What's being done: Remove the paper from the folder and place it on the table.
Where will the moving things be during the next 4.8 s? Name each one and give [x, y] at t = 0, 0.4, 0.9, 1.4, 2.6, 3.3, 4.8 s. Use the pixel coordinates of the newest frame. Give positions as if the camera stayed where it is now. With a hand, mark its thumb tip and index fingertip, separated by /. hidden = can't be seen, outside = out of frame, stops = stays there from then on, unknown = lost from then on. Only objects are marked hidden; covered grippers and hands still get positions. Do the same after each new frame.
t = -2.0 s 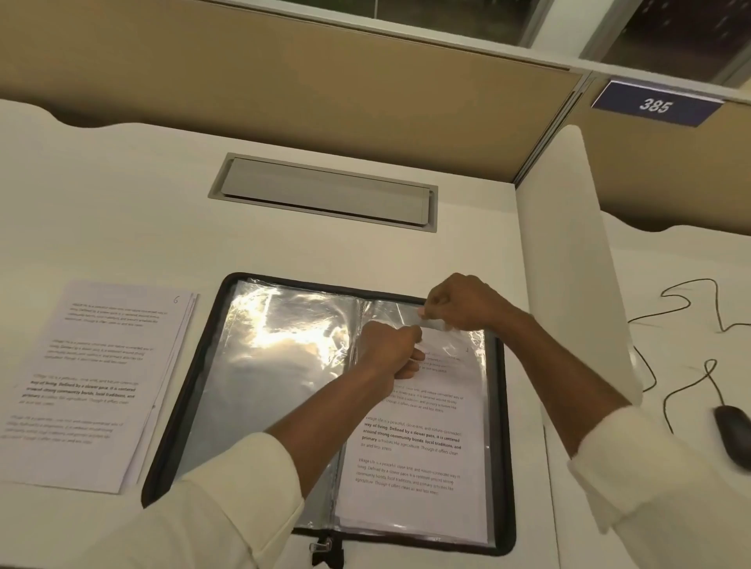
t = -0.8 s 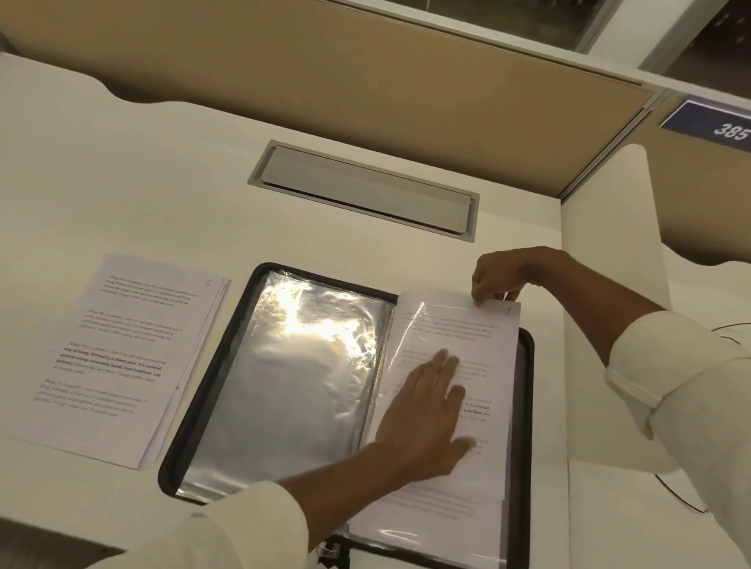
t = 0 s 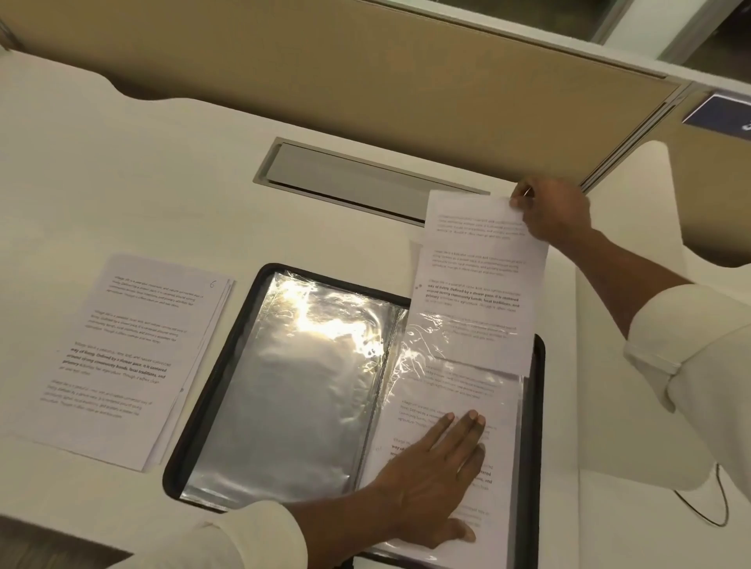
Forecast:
printed paper sheet: [479, 282] [489, 226] [478, 216] [339, 316] [114, 359] [126, 359] [130, 361]
left hand: [472, 521]/[473, 433] [470, 521]/[473, 436] [456, 435]/[445, 404] [282, 332]/[260, 310] [66, 350]/[51, 354] [71, 356]/[51, 350] [419, 482]/[403, 448]
right hand: [519, 202]/[517, 202] [546, 151]/[549, 151] [563, 129]/[563, 133] [407, 194]/[405, 193] [173, 361]/[189, 349] [184, 358]/[204, 338] [443, 494]/[472, 474]

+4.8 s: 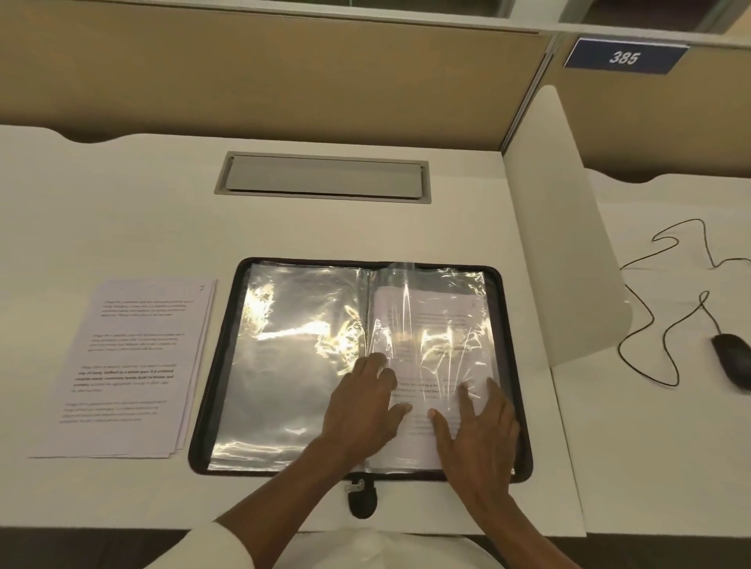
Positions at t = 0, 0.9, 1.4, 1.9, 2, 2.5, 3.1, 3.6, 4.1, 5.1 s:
printed paper sheet: [432, 373] [432, 373] [432, 373] [432, 373] [432, 373] [432, 373] [432, 373] [432, 373] [431, 382] [431, 312]
clear plastic sleeve: [432, 366] [304, 357] [302, 366] [291, 366] stops
left hand: [414, 401]/[396, 381] [346, 335]/[331, 346] [277, 346]/[244, 343] [402, 345]/[364, 310] [424, 361]/[390, 315] [429, 358]/[408, 333] [421, 285]/[419, 302] [431, 281]/[428, 295] [439, 275]/[439, 289] [468, 380]/[423, 330]
right hand: [437, 409]/[461, 393] [401, 401]/[400, 386] [451, 368]/[475, 346] [449, 335]/[479, 310] [448, 323]/[477, 292] [454, 311]/[462, 285] [437, 298]/[440, 293] [439, 287]/[438, 282] [447, 299]/[454, 288] [440, 241]/[449, 236]

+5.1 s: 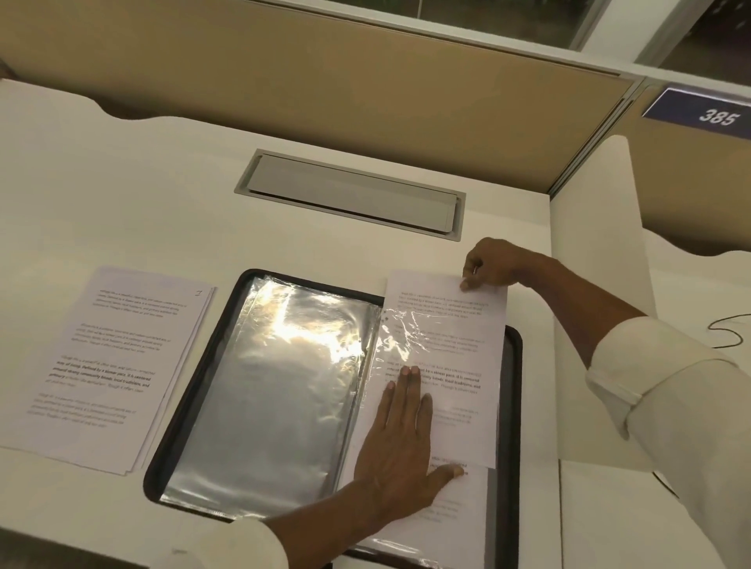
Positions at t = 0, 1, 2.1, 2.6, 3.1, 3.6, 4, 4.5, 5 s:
printed paper sheet: [437, 366] [477, 213] [301, 349] [152, 366] [111, 358] [111, 364] stops
left hand: [461, 461]/[423, 388] [460, 474]/[429, 401] [252, 382]/[256, 372] [90, 384]/[92, 378] [56, 370]/[41, 377] [63, 383]/[18, 368] [176, 371]/[159, 374] [347, 459]/[341, 439] [385, 471]/[379, 426]
right hand: [462, 288]/[472, 284] [539, 149]/[542, 154] [385, 269]/[390, 263] [205, 364]/[206, 346] [164, 366]/[177, 345] [166, 365]/[196, 327] [222, 405]/[240, 372] [382, 463]/[446, 455] [413, 476]/[465, 467]

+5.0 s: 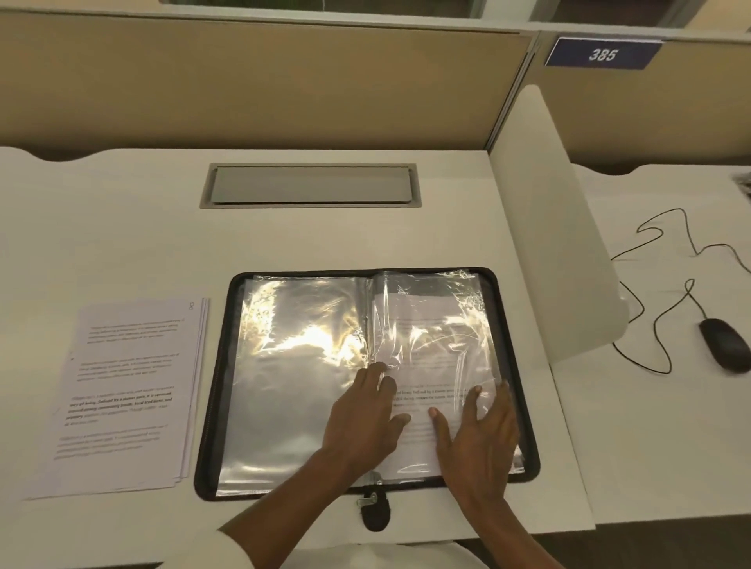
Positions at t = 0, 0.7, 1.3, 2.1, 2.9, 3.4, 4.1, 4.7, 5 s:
clear plastic sleeve: [440, 373] [434, 372] [387, 346] [297, 381] stops
left hand: [411, 410]/[395, 376] [418, 397]/[387, 369] [426, 358]/[383, 355] [250, 369]/[239, 374] [415, 369]/[389, 336] [408, 296]/[401, 336] [415, 292]/[411, 315] [434, 280]/[423, 305] [443, 270]/[441, 312]
right hand: [435, 407]/[475, 391] [427, 415]/[480, 391] [421, 413]/[429, 385] [419, 382]/[438, 350] [446, 320]/[476, 300] [436, 334]/[442, 301] [419, 279]/[442, 275] [410, 293]/[406, 289] [426, 292]/[419, 288]

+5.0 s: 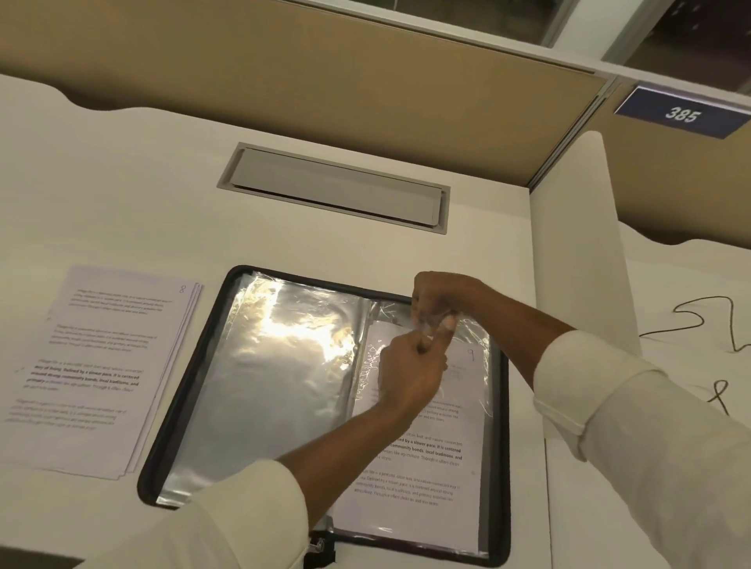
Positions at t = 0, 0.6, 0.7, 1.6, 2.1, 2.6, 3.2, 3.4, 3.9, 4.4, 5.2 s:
printed paper sheet: [413, 434] [419, 423] [426, 406] [456, 245] [439, 197] [289, 331] [112, 349] [92, 361] [100, 368] [92, 368] [92, 368]
left hand: [453, 319]/[441, 361] [421, 453]/[377, 381] [422, 462]/[379, 385] [418, 471]/[383, 395] [399, 432]/[374, 382] [223, 354]/[210, 342] [37, 363]/[40, 375] [25, 367]/[18, 378] [45, 383]/outside [243, 389]/[228, 397] [370, 485]/[368, 410]
right hand: [430, 331]/[423, 324] [443, 344]/[451, 330] [441, 328]/[451, 319] [508, 175]/[512, 173] [510, 118]/[506, 128] [337, 223]/[335, 221] [164, 351]/[179, 327] [135, 366]/[161, 343] [149, 367]/[185, 333] [289, 414]/[321, 389] [406, 485]/[446, 460]

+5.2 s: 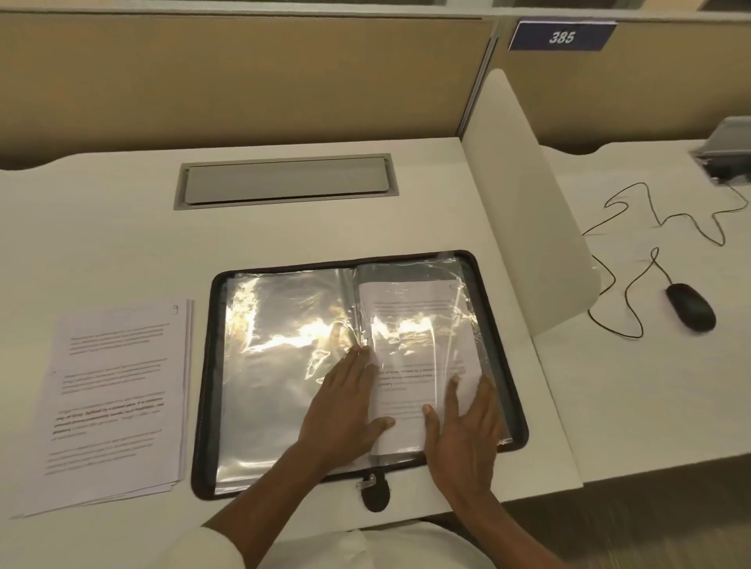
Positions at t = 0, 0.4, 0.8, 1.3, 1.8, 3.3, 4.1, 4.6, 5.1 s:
clear plastic sleeve: [425, 358] [343, 336] [296, 360] [286, 376] stops
clear plastic sleeve: hidden [430, 356] [430, 356] [430, 356] [430, 356] [433, 348] [436, 338] [422, 347] [412, 342]
left hand: [397, 416]/[377, 357] [377, 323]/[352, 354] [276, 353]/[274, 370] [306, 348]/[261, 341] [401, 365]/[362, 318] [402, 310]/[382, 324] [391, 254]/[394, 291] [400, 288]/[403, 298] [409, 264]/[422, 306]
right hand: [427, 408]/[454, 379] [381, 418]/[367, 385] [340, 446]/[347, 381] [427, 339]/[443, 312] [434, 299]/[462, 277] [431, 274]/[440, 255] [405, 262]/[412, 244] [402, 280]/[410, 273] [421, 292]/[418, 272]

